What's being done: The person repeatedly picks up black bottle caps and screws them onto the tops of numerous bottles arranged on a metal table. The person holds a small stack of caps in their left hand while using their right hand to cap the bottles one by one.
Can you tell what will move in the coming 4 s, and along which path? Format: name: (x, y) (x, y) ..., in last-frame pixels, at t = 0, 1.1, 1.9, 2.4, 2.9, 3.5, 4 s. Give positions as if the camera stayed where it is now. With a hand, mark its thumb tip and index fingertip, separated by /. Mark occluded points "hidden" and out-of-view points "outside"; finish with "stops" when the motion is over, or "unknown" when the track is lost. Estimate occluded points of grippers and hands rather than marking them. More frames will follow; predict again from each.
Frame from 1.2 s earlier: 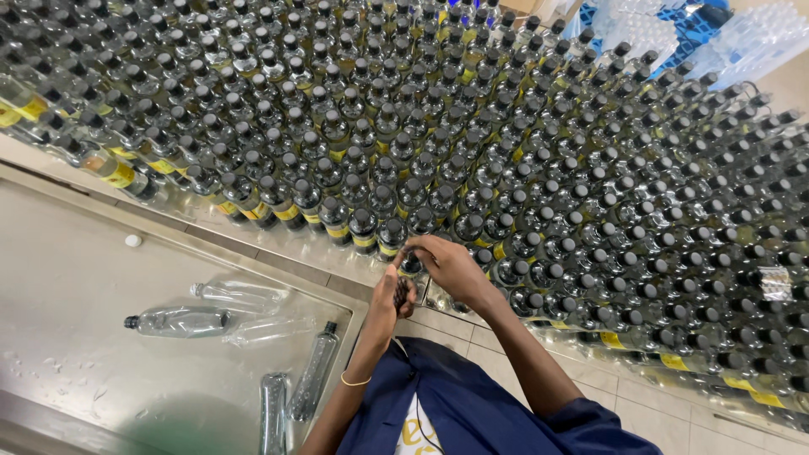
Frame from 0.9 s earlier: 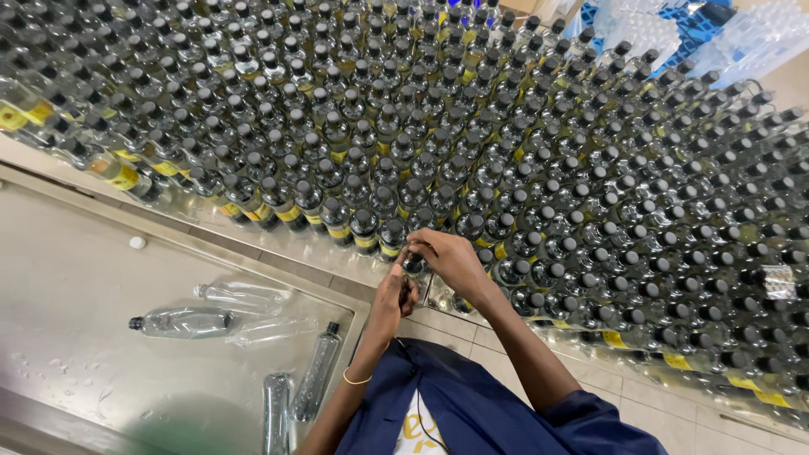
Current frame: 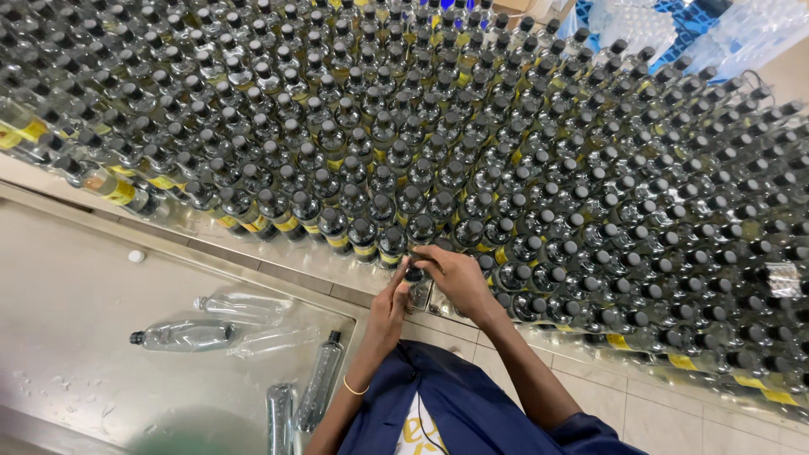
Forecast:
small stack of black caps: hidden hidden (425, 343) (478, 345) (457, 326) stops
left hand: (402, 284)/(404, 261) (386, 281)/(391, 261) (416, 310)/(445, 339) (475, 313)/(489, 343) (447, 301)/(468, 289) stops
right hand: (418, 262)/(413, 247) (410, 270)/(411, 245) (428, 334)/(425, 319) (485, 320)/(478, 304) (497, 258)/(487, 244) (493, 275)/(481, 250) (482, 274)/(478, 249)

